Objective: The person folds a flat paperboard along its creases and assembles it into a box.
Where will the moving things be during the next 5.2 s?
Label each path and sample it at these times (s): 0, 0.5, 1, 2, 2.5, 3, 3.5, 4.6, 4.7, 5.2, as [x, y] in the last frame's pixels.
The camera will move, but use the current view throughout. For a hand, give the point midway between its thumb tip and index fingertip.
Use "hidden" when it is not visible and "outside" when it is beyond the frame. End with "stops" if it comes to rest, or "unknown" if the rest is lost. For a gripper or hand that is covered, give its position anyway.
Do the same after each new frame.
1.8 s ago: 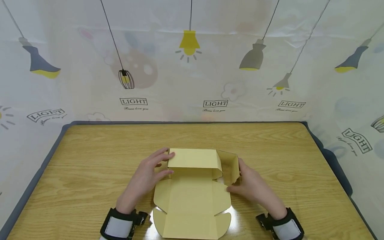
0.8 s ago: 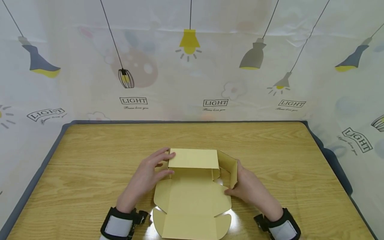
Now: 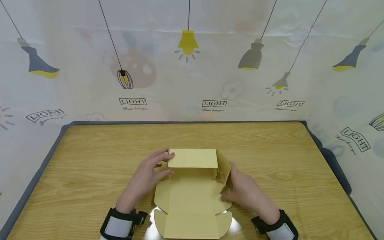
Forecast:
right hand: [222, 179] [214, 168] [209, 166] [210, 161] [215, 159] [218, 159] [219, 159] [216, 165] stops

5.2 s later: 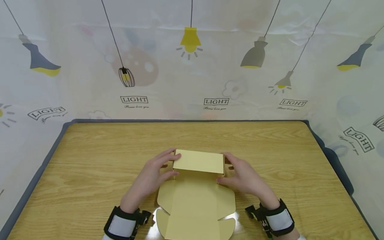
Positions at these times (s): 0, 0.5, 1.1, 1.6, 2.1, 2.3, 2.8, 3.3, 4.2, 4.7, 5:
yellow paperboard box: [197, 189] [197, 189] [191, 184] [188, 180] [189, 179] [191, 179] [200, 182] [193, 175] [192, 166] [203, 173] [193, 173]
left hand: [181, 163] [181, 163] [172, 157] [168, 155] [168, 155] [170, 156] [181, 163] [173, 155] [172, 152] [180, 161] [172, 154]
right hand: [216, 165] [217, 163] [219, 164] [218, 170] [221, 172] [222, 170] [227, 163] [225, 162] [229, 157] [233, 153] [224, 156]

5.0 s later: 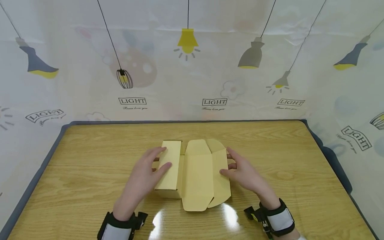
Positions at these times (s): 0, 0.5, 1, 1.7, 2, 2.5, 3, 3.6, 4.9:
yellow paperboard box: [192, 173] [188, 176] [200, 177] [201, 178] [198, 173] [196, 171] [197, 172] [195, 172] [196, 168]
left hand: [171, 155] [167, 153] [173, 163] [182, 161] [179, 161] [177, 172] [167, 154] [171, 157] [164, 146]
right hand: [223, 157] [221, 174] [230, 158] [237, 176] [233, 161] [221, 143] [231, 149] [222, 165] [225, 148]

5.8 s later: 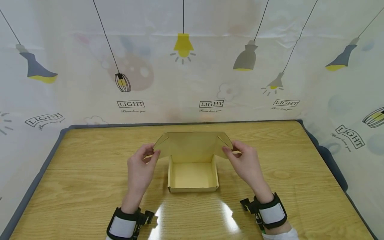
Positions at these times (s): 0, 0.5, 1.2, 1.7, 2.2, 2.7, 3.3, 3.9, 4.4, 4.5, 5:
left hand: [161, 148] [161, 148] [166, 151] [170, 149] [169, 150] [171, 150] [173, 152] [174, 154] [174, 156] [173, 156] [168, 147]
right hand: [222, 147] [221, 148] [220, 150] [218, 150] [217, 150] [216, 152] [216, 154] [215, 155] [215, 158] [215, 158] [221, 147]

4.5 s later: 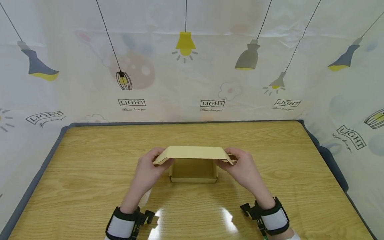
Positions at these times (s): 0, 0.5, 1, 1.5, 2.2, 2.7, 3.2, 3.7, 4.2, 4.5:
left hand: [174, 155] [170, 146] [174, 149] [176, 150] [182, 156] [185, 162] [187, 166] stops
right hand: [216, 157] [222, 146] [218, 148] [217, 150] [212, 155] [210, 159] [207, 164] unknown

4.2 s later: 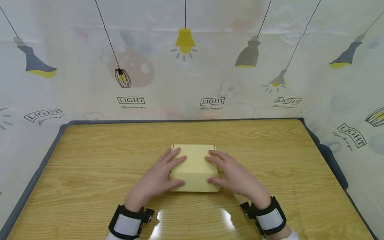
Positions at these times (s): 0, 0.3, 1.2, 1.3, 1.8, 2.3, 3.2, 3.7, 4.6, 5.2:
left hand: [187, 167] [186, 167] [185, 165] [184, 164] [182, 162] [182, 163] [179, 162] [180, 162] [179, 165] [178, 176]
right hand: [206, 166] [206, 167] [207, 165] [208, 164] [210, 162] [208, 162] [206, 161] [207, 160] [206, 165] [210, 175]

